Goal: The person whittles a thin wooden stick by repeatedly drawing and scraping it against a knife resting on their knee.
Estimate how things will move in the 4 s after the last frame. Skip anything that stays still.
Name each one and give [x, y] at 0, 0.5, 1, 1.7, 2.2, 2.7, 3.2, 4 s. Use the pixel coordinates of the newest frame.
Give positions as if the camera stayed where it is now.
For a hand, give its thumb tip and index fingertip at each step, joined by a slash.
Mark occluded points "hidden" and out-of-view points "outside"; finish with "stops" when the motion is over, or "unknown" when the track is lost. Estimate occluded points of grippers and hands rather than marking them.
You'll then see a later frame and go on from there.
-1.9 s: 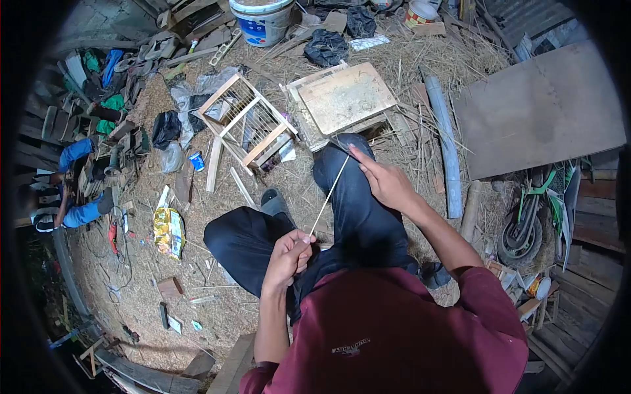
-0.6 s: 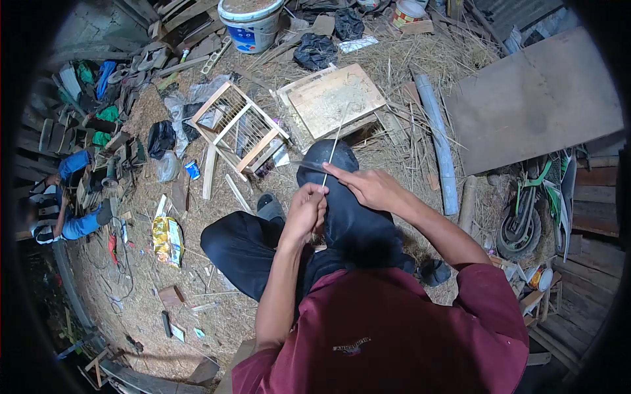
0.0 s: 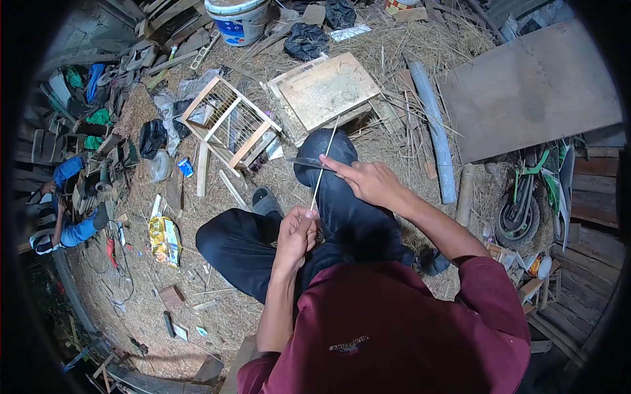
thin wooden stick: [322, 169] [299, 196] [329, 149] [315, 175] [330, 149] [327, 182] [316, 193] [329, 184]
knife with black handle: [329, 166] [349, 143] [332, 163] [356, 135] [334, 172] [340, 163] [357, 146] [345, 159]
left hand: [311, 211]/[315, 214] [289, 248]/[294, 250] [320, 185]/[325, 188] [303, 218]/[310, 221] [319, 184]/[321, 189] [311, 226]/[315, 231] [302, 240]/[307, 246] [312, 228]/[316, 233]
right hand: [346, 177]/[324, 158] [357, 159]/[350, 131] [347, 174]/[328, 153] [357, 148]/[351, 122] [348, 182]/[325, 164] [355, 176]/[335, 155] [360, 160]/[357, 132] [356, 174]/[341, 149]

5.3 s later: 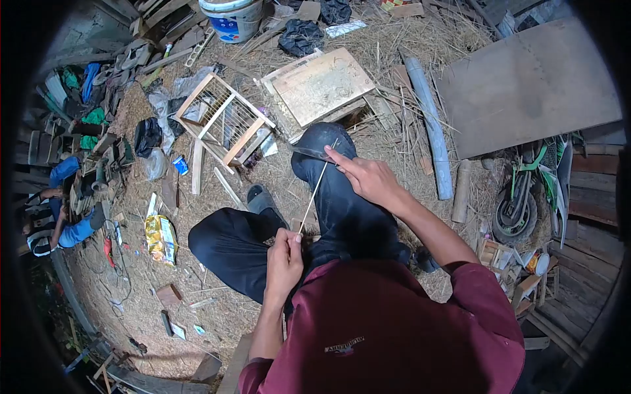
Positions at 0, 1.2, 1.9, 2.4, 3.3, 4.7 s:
thin wooden stick: [315, 190] [319, 193] [324, 151] [293, 201] [318, 185] [294, 181]
knife with black handle: [333, 160] [349, 151] [333, 164] [349, 150] [336, 160] [374, 129]
left hand: [296, 237]/[295, 242] [299, 237]/[298, 244] [312, 181]/[310, 187] [280, 248]/[281, 256] [300, 230]/[298, 235] [281, 235]/[287, 241]
right hand: [348, 172]/[330, 147] [358, 165]/[345, 139] [343, 173]/[324, 152] [357, 164]/[347, 136] [350, 172]/[333, 150] [362, 133]/[366, 119]

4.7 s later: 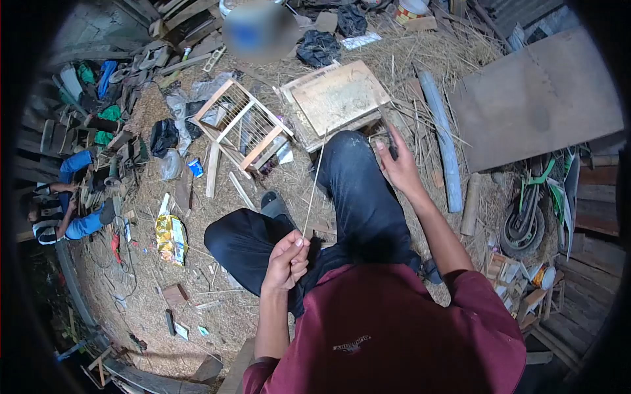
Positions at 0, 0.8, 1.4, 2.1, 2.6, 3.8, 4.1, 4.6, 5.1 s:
thin wooden stick: [314, 186] [306, 167] [266, 195] [224, 201] [249, 195] [267, 205] [304, 194] [340, 189] [352, 171]
knife with black handle: [390, 140] [359, 106] [335, 124] [331, 166] [361, 153] [380, 140] [386, 122] [392, 135] [361, 164]
left hand: [299, 238]/[305, 243] [296, 235]/[303, 236] [281, 217]/[289, 212] [256, 201]/[260, 190] [209, 216]/[214, 204] [201, 250]/[201, 242] [254, 243]/[259, 238] [335, 191]/[347, 200] [348, 180]/[354, 189]
right hand: [379, 144]/[383, 131] [331, 120]/[326, 115] [309, 142]/[307, 139] [314, 183]/[311, 190] [342, 158]/[338, 166] [358, 146]/[355, 153] [365, 131]/[364, 141] [379, 132]/[383, 146] [364, 168]/[379, 170]

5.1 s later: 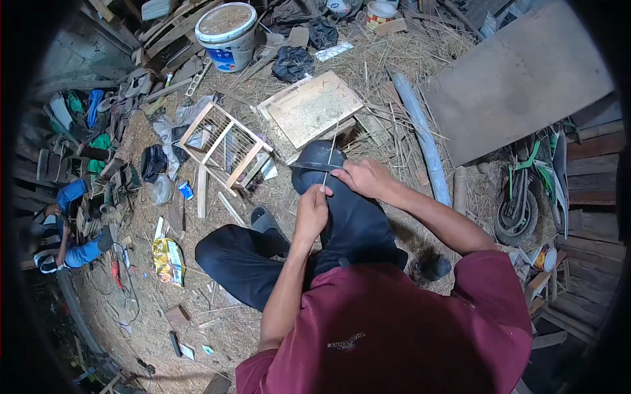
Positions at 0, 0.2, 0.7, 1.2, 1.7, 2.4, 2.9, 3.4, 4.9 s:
thin wooden stick: [325, 177] [324, 192] [321, 190] [322, 203] [325, 178] [308, 206] [321, 181] [314, 193] [305, 230]
knife with black handle: [333, 169] [338, 166] [335, 173] [341, 166] [338, 173] [350, 157] [339, 165] [341, 171] [346, 162]
left hand: [322, 187]/[329, 194] [318, 207]/[326, 214] [317, 201]/[325, 210] [318, 210]/[323, 221] [321, 187]/[326, 194] [305, 217]/[310, 225] [316, 197]/[319, 201] [309, 213]/[314, 221] [300, 240]/[303, 250]
right hand: [335, 173]/[352, 174] [339, 169]/[354, 171] [338, 176]/[353, 177] [341, 170]/[357, 171] [340, 175]/[356, 176] [349, 161]/[357, 169] [339, 170]/[358, 171] [343, 173]/[357, 177] [348, 165]/[360, 174]

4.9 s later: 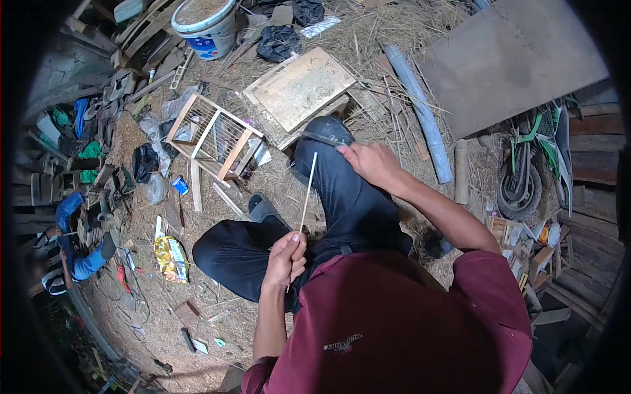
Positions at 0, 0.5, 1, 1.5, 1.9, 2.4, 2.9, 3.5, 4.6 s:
thin wooden stick: [302, 223] [318, 171] [310, 213] [318, 185] [308, 221] [310, 192] [310, 207] [317, 175] [313, 198]
knife with black handle: [340, 145] [330, 163] [336, 150] [331, 157] [338, 155] [330, 161] [330, 155] stops
left hand: [297, 233]/[301, 243] [314, 175]/[323, 183] [304, 220]/[313, 233] [312, 193]/[320, 202] [303, 229]/[307, 243] [308, 201]/[312, 211] [305, 216]/[313, 229] [316, 181]/[321, 191] [309, 208]/[315, 216]
right hand: [342, 148]/[357, 156] [332, 167]/[349, 164] [338, 154]/[355, 158] [334, 162]/[351, 161] [340, 160]/[358, 162] [334, 166]/[349, 168] [331, 160]/[350, 160] stops

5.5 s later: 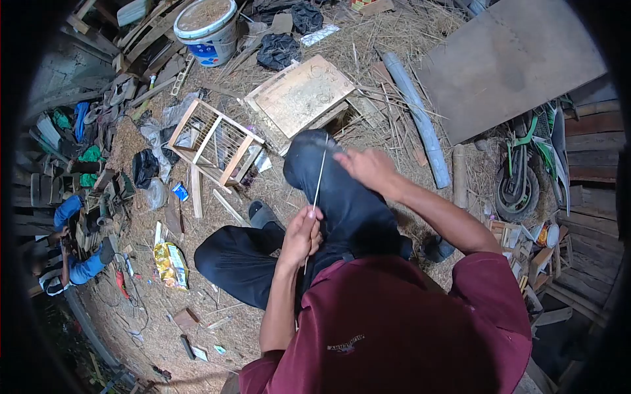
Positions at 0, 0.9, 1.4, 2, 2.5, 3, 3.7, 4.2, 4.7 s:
thin wooden stick: [315, 202] [311, 184] [312, 203] [314, 183] [296, 226] [317, 178] [315, 167] [306, 218] [314, 176]
knife with black handle: [337, 151] [330, 155] [326, 158] [328, 164] [339, 151] [331, 157] [330, 161] [338, 152] [331, 158]
left hand: [312, 209]/[320, 217] [309, 188]/[317, 199] [309, 213]/[315, 228] [313, 187]/[320, 196] [292, 236]/[299, 247] [314, 189]/[322, 200] [315, 179]/[322, 187] [305, 233]/[313, 241] [313, 189]/[320, 196]
right hand: [339, 158]/[354, 161] [333, 148]/[344, 161] [335, 154]/[344, 161] [335, 156]/[347, 166] [348, 146]/[357, 157] [341, 152]/[353, 161] [339, 153]/[352, 162] [346, 147]/[356, 158] [341, 151]/[353, 160]

